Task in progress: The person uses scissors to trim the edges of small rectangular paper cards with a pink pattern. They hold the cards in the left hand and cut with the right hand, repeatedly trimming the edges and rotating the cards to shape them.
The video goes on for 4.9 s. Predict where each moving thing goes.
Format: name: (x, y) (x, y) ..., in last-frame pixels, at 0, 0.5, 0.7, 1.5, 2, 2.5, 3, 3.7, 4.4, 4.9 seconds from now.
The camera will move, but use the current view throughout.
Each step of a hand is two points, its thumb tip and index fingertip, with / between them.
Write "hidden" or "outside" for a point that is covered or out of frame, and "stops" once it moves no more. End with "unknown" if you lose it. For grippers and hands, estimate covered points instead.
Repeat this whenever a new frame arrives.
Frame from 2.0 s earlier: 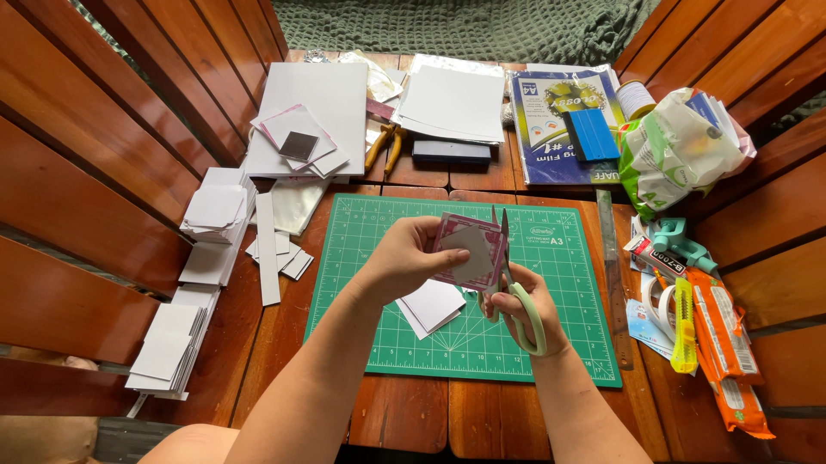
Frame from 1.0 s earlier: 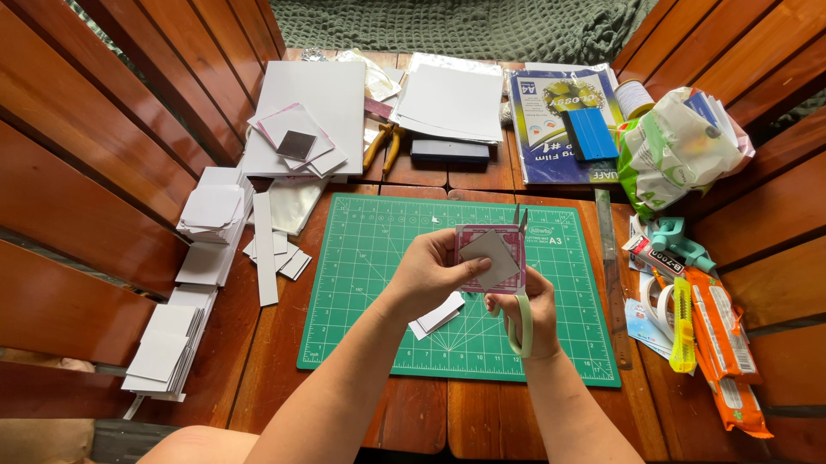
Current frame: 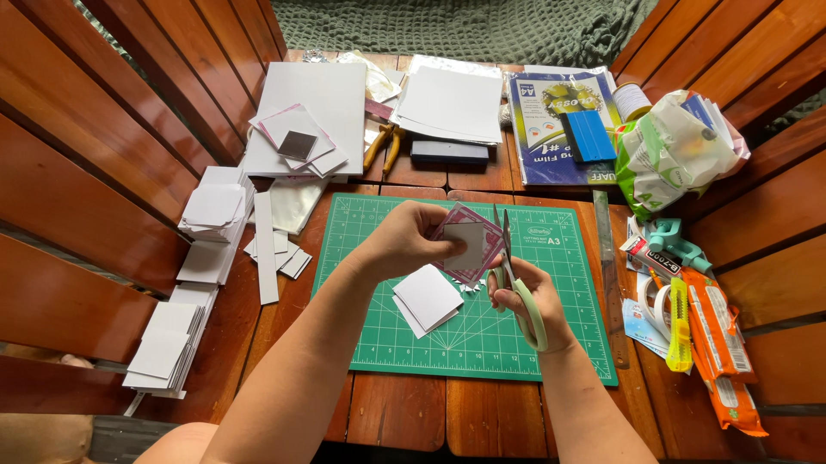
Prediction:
small pink-patterned cards with a grey square: (465, 245) (461, 246) (462, 246) (446, 246) (441, 272) (453, 279) (455, 253) (435, 236) stops
scissors with pale green handles: (508, 272) (505, 272) (504, 272) (502, 272) (503, 264) (501, 259) (507, 262) (476, 279) stops
left hand: (467, 251)/(471, 239) (462, 251)/(467, 237) (461, 250)/(466, 236) (454, 255)/(456, 241) (452, 279)/(447, 265) (458, 282)/(452, 273) (467, 251)/(459, 256) (443, 240)/(440, 233) stops
right hand: (496, 293)/(490, 267) (491, 295)/(485, 266) (490, 295)/(485, 267) (492, 292)/(485, 274) (495, 266)/(482, 264) (465, 281)/(481, 254) (475, 264)/(498, 251) (463, 290)/(456, 268) (471, 290)/(460, 267) (472, 292)/(460, 266)

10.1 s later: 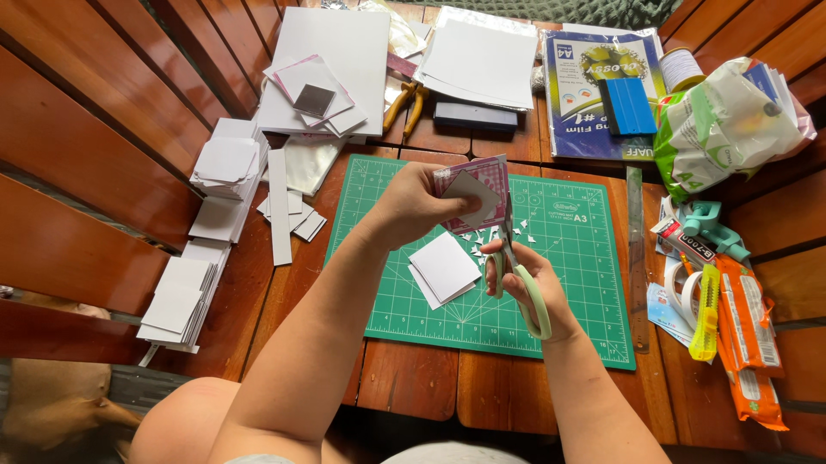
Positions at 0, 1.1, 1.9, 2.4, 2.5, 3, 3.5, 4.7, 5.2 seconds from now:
small pink-patterned cards with a grey square: (471, 195) (473, 195) (470, 195) (470, 209) (474, 213) (483, 235) (474, 236) (506, 240) (507, 241)
scissors with pale green handles: (508, 255) (510, 256) (510, 256) (513, 256) (517, 255) (520, 257) (521, 260) (537, 261) (539, 263)
left hand: (481, 208)/(480, 198) (483, 210)/(482, 199) (483, 208)/(479, 172) (484, 226)/(479, 212) (482, 228)/(478, 220) (494, 241)/(493, 229) (489, 247)/(489, 232) (520, 244)/(518, 230) (519, 244)/(519, 229)
right hand: (504, 279)/(484, 251) (502, 280)/(484, 253) (505, 277)/(486, 252) (503, 275)/(490, 252) (504, 275)/(491, 252) (505, 279)/(498, 263) (514, 291)/(499, 272) (508, 277)/(511, 261) (507, 277)/(513, 263)

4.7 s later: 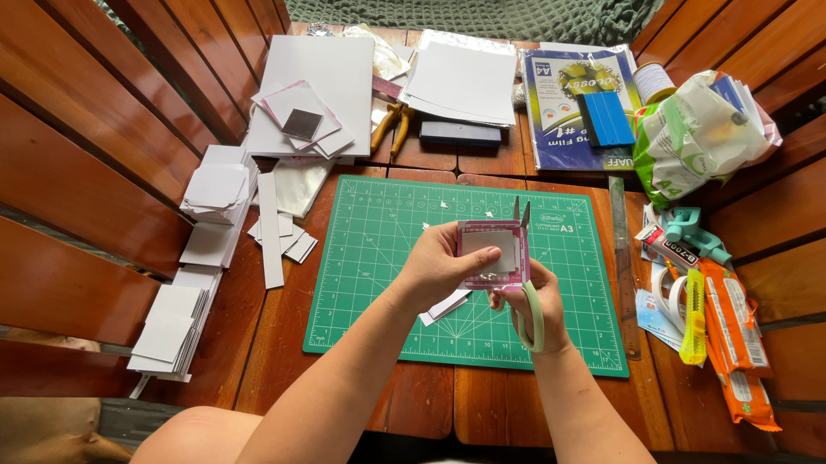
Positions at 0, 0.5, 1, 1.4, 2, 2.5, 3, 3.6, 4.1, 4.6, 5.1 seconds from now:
small pink-patterned cards with a grey square: (492, 254) (493, 255) (466, 247) (468, 244) (469, 245) (457, 239) (458, 292) (493, 239) (458, 221) stops
scissors with pale green handles: (524, 273) (526, 274) (511, 271) (512, 271) (513, 272) (512, 269) (514, 263) (535, 250) (503, 267) stops
left hand: (505, 257)/(503, 244) (505, 258)/(505, 243) (473, 254)/(477, 240) (474, 256)/(483, 238) (475, 257)/(485, 235) (467, 252)/(472, 234) (465, 299)/(465, 285) (507, 245)/(499, 243) (474, 219)/(465, 218) (476, 223)/(469, 218) (479, 226)/(472, 221)
right hand: (497, 290)/(500, 274) (496, 290)/(501, 275) (501, 294)/(494, 271) (500, 295)/(493, 268) (500, 295)/(494, 270) (502, 293)/(493, 271) (486, 283)/(493, 249) (500, 246)/(523, 235) (490, 275)/(485, 253) (484, 282)/(475, 259) (488, 284)/(477, 259)

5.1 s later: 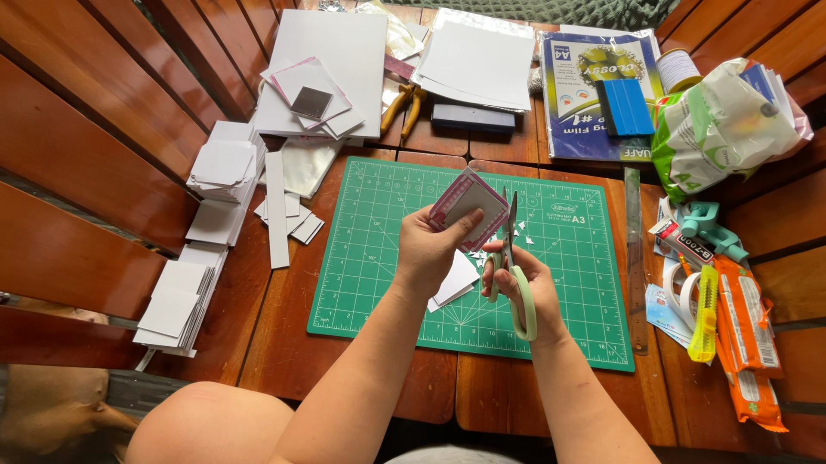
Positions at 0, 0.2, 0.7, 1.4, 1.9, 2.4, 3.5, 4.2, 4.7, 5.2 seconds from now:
small pink-patterned cards with a grey square: (469, 210) (469, 210) (469, 211) (472, 212) (470, 210) (468, 206) (467, 205) (466, 207) (472, 217) (482, 239)
scissors with pale green handles: (507, 259) (508, 259) (508, 260) (511, 259) (510, 261) (505, 264) (505, 263) (504, 262) (516, 262) (528, 264)
left hand: (489, 212)/(482, 207) (491, 213)/(483, 209) (492, 214)/(485, 209) (491, 213)/(485, 209) (487, 210)/(480, 211) (480, 218)/(475, 210) (481, 218)/(477, 208) (483, 221)/(481, 204) (481, 221)/(475, 215) (500, 241)/(496, 235)
right hand: (496, 272)/(485, 247) (496, 272)/(485, 247) (496, 274)/(485, 249) (496, 272)/(488, 252) (504, 279)/(487, 255) (499, 289)/(481, 262) (498, 289)/(484, 264) (499, 289)/(485, 267) (503, 287)/(492, 265) (517, 292)/(508, 269)

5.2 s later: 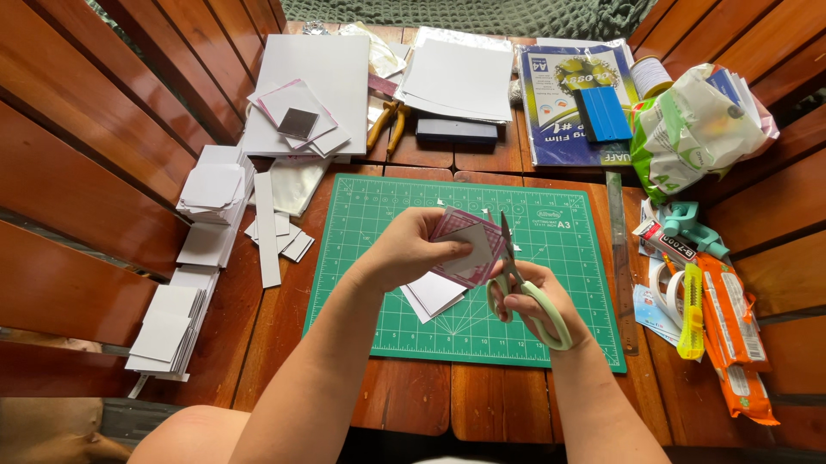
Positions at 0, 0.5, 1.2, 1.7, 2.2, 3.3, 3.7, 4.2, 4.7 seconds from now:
small pink-patterned cards with a grey square: (465, 249) (447, 251) (472, 248) (493, 251) (489, 250) (491, 252) (494, 254) (501, 254) (494, 247)
scissors with pale green handles: (512, 271) (508, 286) (518, 269) (531, 266) (529, 266) (527, 269) (527, 272) (530, 274) (527, 266)
left hand: (482, 250)/(478, 244) (452, 258)/(455, 250) (483, 258)/(482, 251) (509, 246)/(504, 242) (509, 251)/(503, 247) (507, 248)/(501, 245) (507, 250)/(503, 247) (510, 252)/(506, 247) (506, 244)/(500, 240)
right hand: (503, 298)/(494, 277) (502, 316)/(488, 294) (509, 302)/(493, 280) (522, 290)/(517, 280) (516, 297)/(510, 285) (510, 293)/(507, 278) (502, 293)/(502, 273) (498, 292)/(506, 280) (508, 287)/(510, 275)

